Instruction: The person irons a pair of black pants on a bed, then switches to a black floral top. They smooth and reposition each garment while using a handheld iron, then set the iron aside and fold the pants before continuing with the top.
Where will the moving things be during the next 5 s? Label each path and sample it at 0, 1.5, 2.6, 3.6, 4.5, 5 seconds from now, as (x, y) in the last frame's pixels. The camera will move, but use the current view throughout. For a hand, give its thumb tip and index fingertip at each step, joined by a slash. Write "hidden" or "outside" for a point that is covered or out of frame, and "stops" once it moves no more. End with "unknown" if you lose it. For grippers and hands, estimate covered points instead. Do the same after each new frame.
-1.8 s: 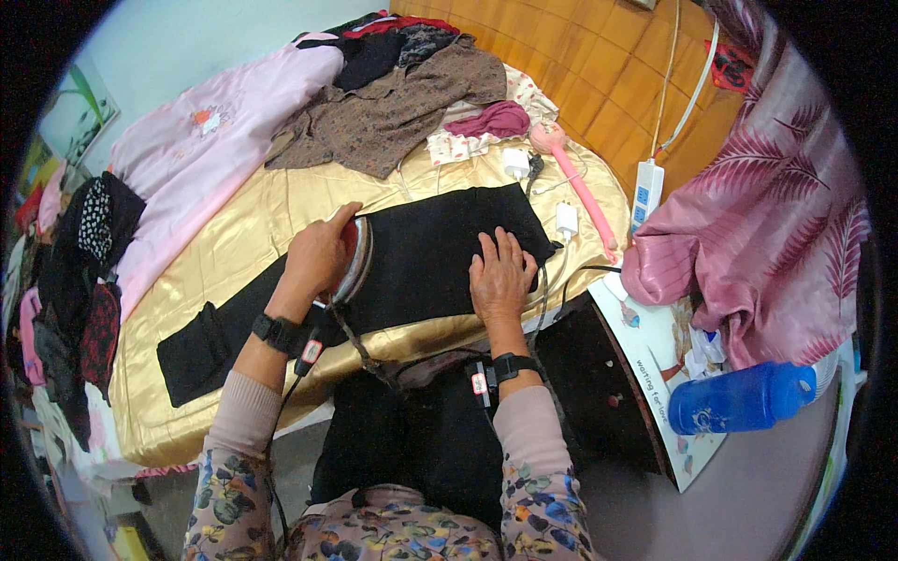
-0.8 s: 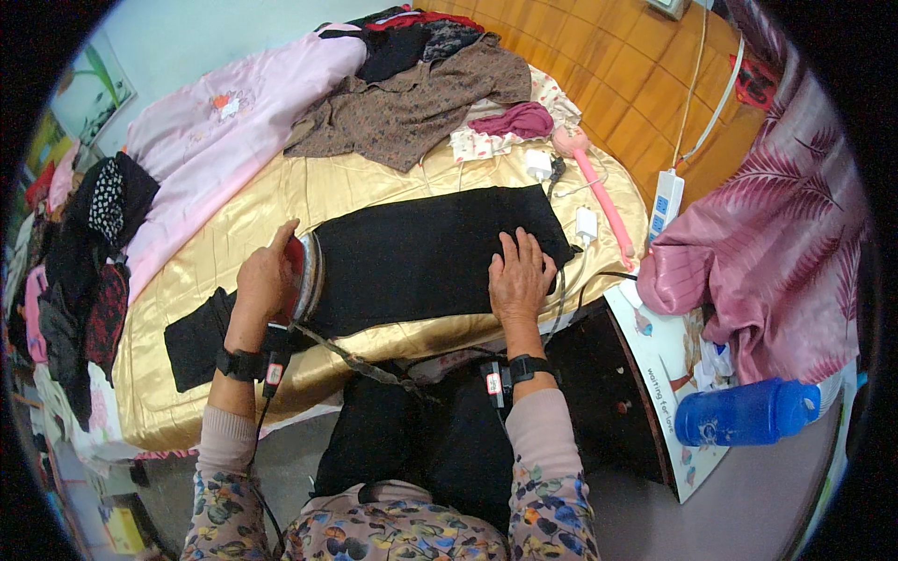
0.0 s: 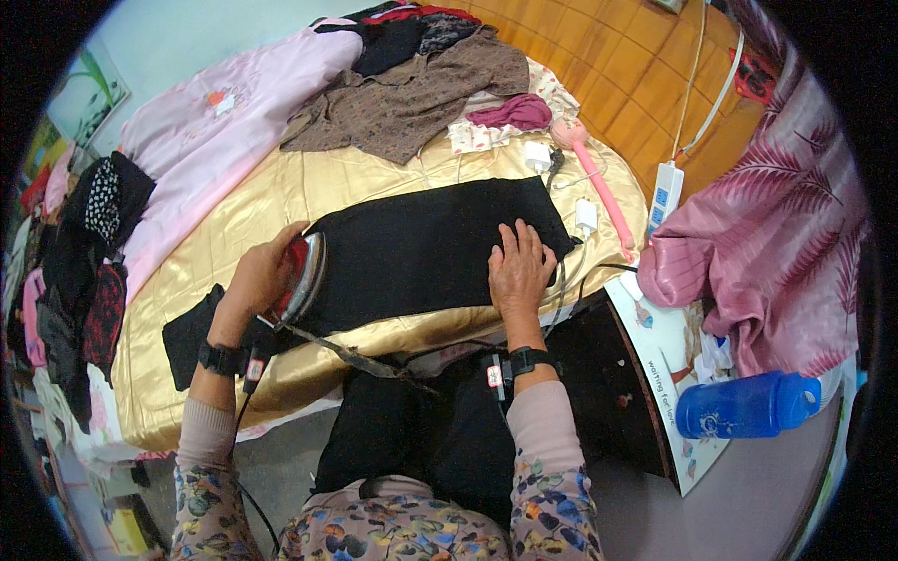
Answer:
red and white clothes iron: (296, 278) (432, 310) (355, 319) (441, 299) (498, 283) (512, 271)
black pants: (386, 257) (360, 256) (418, 245) (358, 269) (380, 251) (381, 246)
left hand: (285, 260)/(302, 220) (420, 309)/(445, 266) (342, 314)/(357, 264) (468, 276)/(478, 242) (498, 270)/(513, 232) (521, 253)/(528, 220)
right hand: (496, 248)/(505, 225) (497, 249)/(506, 226) (494, 257)/(503, 234) (545, 276)/(559, 268) stops

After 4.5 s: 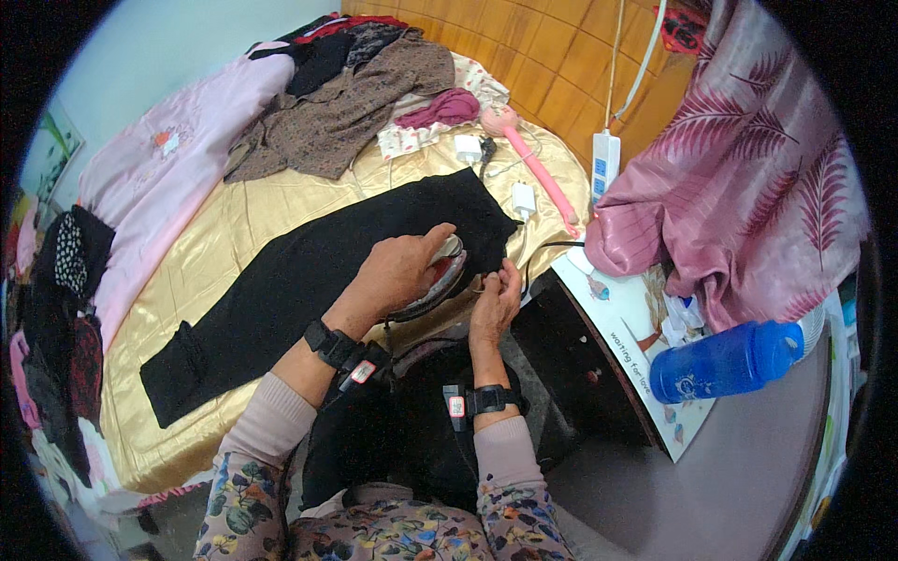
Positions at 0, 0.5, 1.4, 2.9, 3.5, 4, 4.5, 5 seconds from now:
red and white clothes iron: (435, 279) (449, 266) (353, 315) (171, 425) (151, 413) (142, 421) stops
black pants: (330, 266) (330, 261) (301, 277) (301, 277) (335, 260) (331, 269) (338, 267) (277, 300)
left hand: (437, 266)/(448, 227) (459, 247)/(462, 213) (353, 305)/(354, 259) (176, 423)/(144, 400) (147, 404)/(122, 386) (191, 374)/(172, 348) (247, 325)/(238, 319) (203, 374)/(201, 367)
right hand: (494, 273)/(505, 260) (493, 270)/(504, 260) (482, 265)/(509, 254) (325, 342)/(308, 306) (357, 243)/(353, 225) (385, 333)/(381, 306) (415, 350)/(415, 331) (341, 358)/(342, 332)

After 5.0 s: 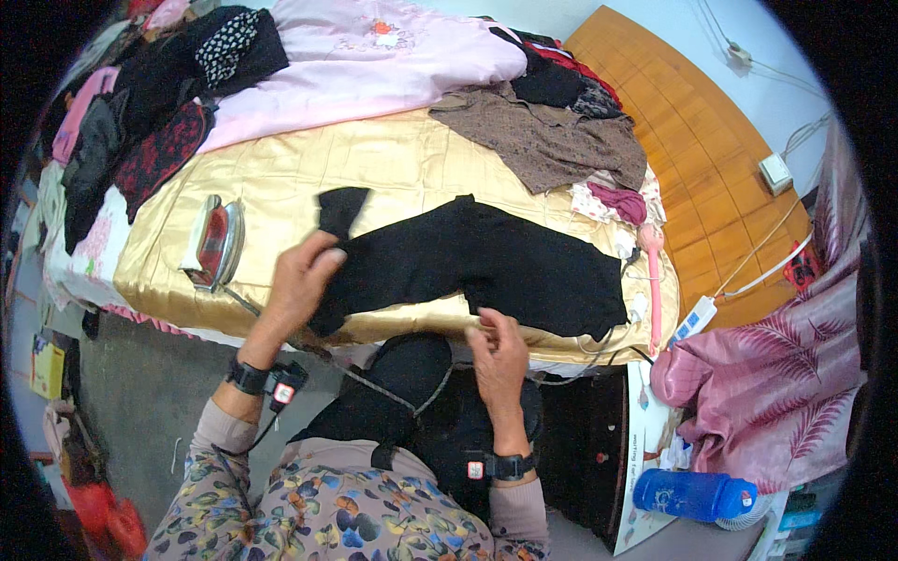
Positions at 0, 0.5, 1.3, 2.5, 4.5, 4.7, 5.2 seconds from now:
black pants: (470, 252) (465, 252) (471, 252) (491, 273) (579, 273) (574, 274) (557, 271)
left hand: (336, 254)/(333, 246) (411, 332)/(408, 324) (421, 351)/(420, 340) (189, 204)/(207, 197) (269, 159)/(278, 136) (381, 251)/(401, 209) (384, 238)/(393, 206)
right hand: (470, 330)/(482, 311) (439, 334)/(431, 331) (436, 356)/(437, 355) (658, 415)/(660, 398) (712, 428)/(710, 406) (656, 419)/(656, 400) (542, 382)/(549, 382)

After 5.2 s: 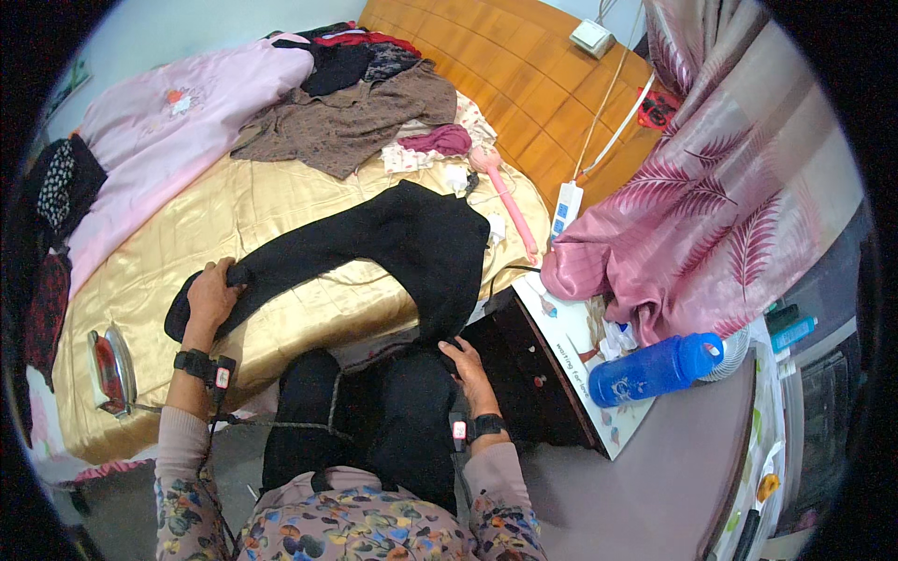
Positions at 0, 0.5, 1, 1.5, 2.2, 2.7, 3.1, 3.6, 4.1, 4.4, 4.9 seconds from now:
black pants: (400, 236) (400, 238) (402, 252) (395, 269) (302, 111) (289, 194) (290, 215) (290, 218) (281, 232) (306, 223) (331, 297)
left hand: (236, 290)/(229, 258) (225, 290)/(228, 271) (193, 255)/(196, 256) (120, 307)/(123, 289) unknown
right hand: (440, 342)/(454, 337) (442, 345)/(450, 337) (451, 411)/(458, 400) (560, 413)/(554, 385) (740, 124)/(728, 92) (589, 286)/(582, 254) (553, 338)/(549, 314) (500, 333)/(497, 315) (369, 427)/(366, 405) (470, 377)/(473, 356) (501, 398)/(509, 378)

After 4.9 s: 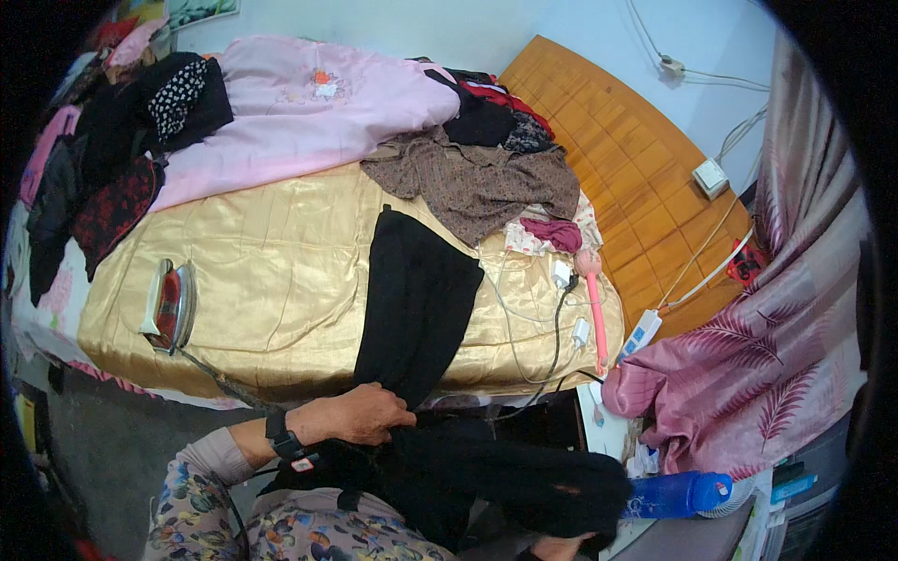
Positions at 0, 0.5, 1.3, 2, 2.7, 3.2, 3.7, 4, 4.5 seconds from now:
black pants: (410, 337) (409, 358) (483, 102) (436, 122) stops
black top with red flowers: (116, 208) (116, 208) (116, 208) (116, 208) (116, 208) (116, 208) (116, 208) (115, 202) (77, 194)
left hand: (389, 442)/(418, 424) (426, 476)/(467, 457) (532, 22)/outside (338, 332)/(348, 305) (122, 264)/(118, 251) (108, 256)/(109, 242) (110, 260)/(105, 244) (102, 245)/(102, 244) (113, 121)/(118, 127)
right hand: (535, 482)/(548, 467) (420, 482)/(430, 449) (446, 471)/(452, 455) (449, 460)/(453, 446) (463, 459)/(466, 445) (465, 460)/(468, 446) (464, 461)/(469, 447) (467, 462)/(473, 449) (460, 458)/(464, 444)

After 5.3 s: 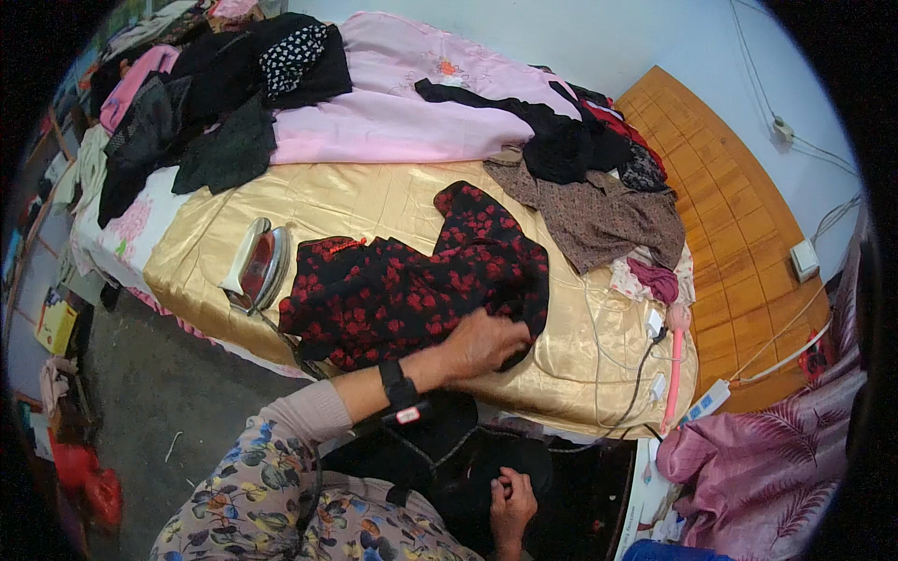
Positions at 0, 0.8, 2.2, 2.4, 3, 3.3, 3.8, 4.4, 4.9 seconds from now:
black top with red flowers: (414, 288) (435, 324) (458, 392) (449, 404) (449, 406) (442, 410) (457, 399) (512, 282) (534, 250)
left hand: (517, 350)/(519, 343) (394, 338)/(399, 321) (336, 157)/(339, 142) (369, 218)/(372, 180) (378, 398)/(393, 374) (336, 336)/(340, 309) (351, 348)/(366, 325) (465, 7)/outside (414, 285)/(423, 261)
right hand: (496, 482)/(504, 471) (525, 393)/(537, 375) (651, 466)/(657, 461) (612, 460)/(628, 449) (532, 439)/(554, 424) (557, 426)/(576, 410) (560, 370)/(583, 364) (767, 292)/(767, 282) (593, 368)/(597, 359)

